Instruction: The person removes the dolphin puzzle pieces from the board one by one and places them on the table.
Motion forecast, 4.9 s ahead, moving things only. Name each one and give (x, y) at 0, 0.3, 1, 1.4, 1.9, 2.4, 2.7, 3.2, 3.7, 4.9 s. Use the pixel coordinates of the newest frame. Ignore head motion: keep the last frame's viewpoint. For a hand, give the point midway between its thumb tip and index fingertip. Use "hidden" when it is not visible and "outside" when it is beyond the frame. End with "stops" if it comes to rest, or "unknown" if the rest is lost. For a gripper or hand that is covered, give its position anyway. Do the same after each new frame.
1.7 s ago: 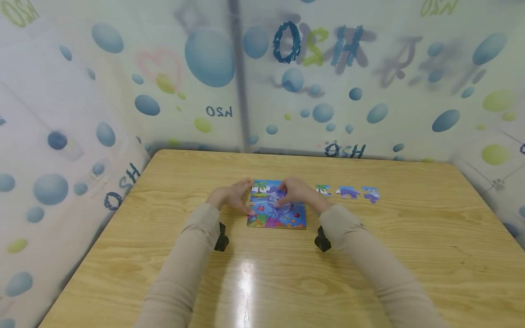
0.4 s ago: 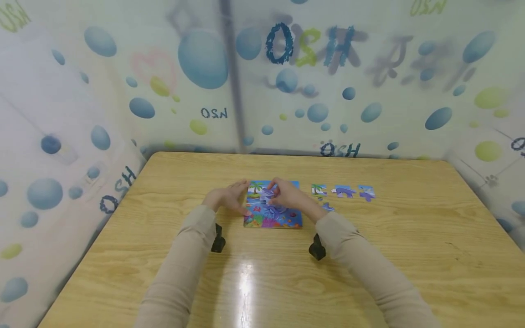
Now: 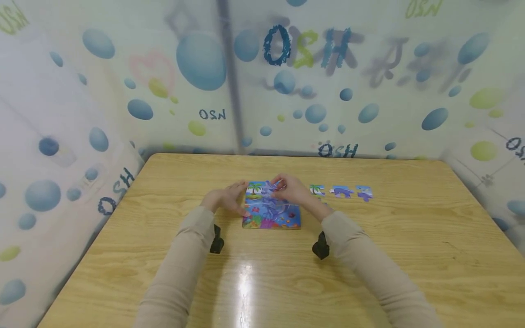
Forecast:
puzzle piece with dolphin's body: (270, 193) (276, 194) (318, 197) (338, 201) (346, 210) stops
right hand: (266, 190) (275, 190) (314, 191) (337, 198) (344, 207) (345, 208) (342, 201) (321, 193) (298, 191) (276, 202)

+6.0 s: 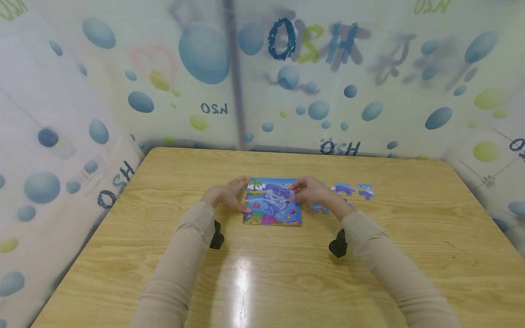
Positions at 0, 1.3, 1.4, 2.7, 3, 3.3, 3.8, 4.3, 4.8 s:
blue puzzle piece with dolphin's back: (286, 195) (303, 195) (308, 195) (360, 203) (367, 206) (371, 209) stops
right hand: (286, 195) (303, 191) (307, 191) (360, 196) (367, 199) (372, 202) (372, 205) (373, 201) (364, 194)

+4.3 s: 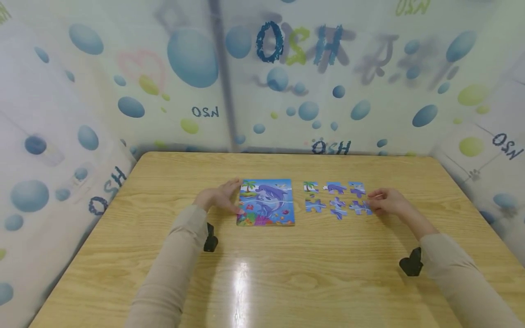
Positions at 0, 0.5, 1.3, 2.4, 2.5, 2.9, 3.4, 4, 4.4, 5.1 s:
corner puzzle piece with green coral: (246, 217) (246, 217) (246, 217) (246, 217) (246, 217) (246, 217) (245, 217) (246, 213) (250, 214) (268, 213)
right hand: (364, 199) (355, 192) (304, 185) (245, 205) (244, 208) (243, 213) (243, 212) (243, 209) (247, 206) (266, 206)

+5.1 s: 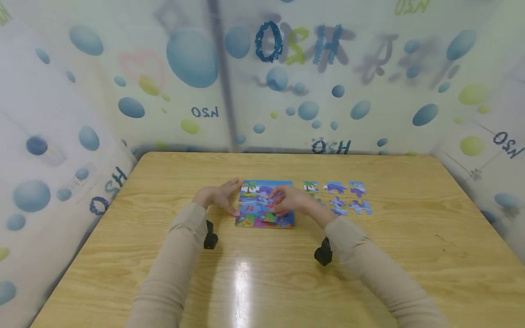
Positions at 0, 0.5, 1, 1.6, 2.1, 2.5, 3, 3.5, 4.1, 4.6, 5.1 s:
corner puzzle piece with green coral: (267, 213) (285, 213) (302, 216) (316, 226) stops
right hand: (265, 206) (281, 205) (298, 210) (314, 222) (316, 221) (303, 211) (280, 205) (263, 205) (258, 214) stops

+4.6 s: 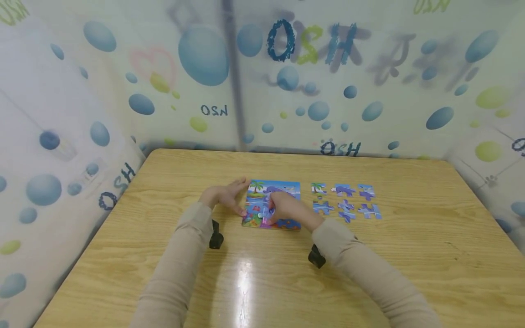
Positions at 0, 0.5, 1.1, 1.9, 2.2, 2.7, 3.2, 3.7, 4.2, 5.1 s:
puzzle piece with pink coral: (270, 219) (270, 216) (271, 215) (296, 213) (314, 214) (335, 220) (348, 228) (351, 232) stops
right hand: (264, 216) (266, 214) (271, 211) (298, 207) (312, 210) (336, 216) (349, 225) (351, 228) (346, 217) (300, 202)

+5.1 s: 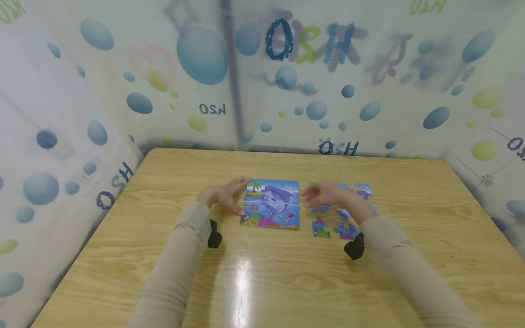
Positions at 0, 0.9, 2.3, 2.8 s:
corner puzzle piece with red fish: (290, 220) (290, 219) (317, 211) (352, 210)
right hand: (299, 201) (283, 213) (315, 203) (353, 207)

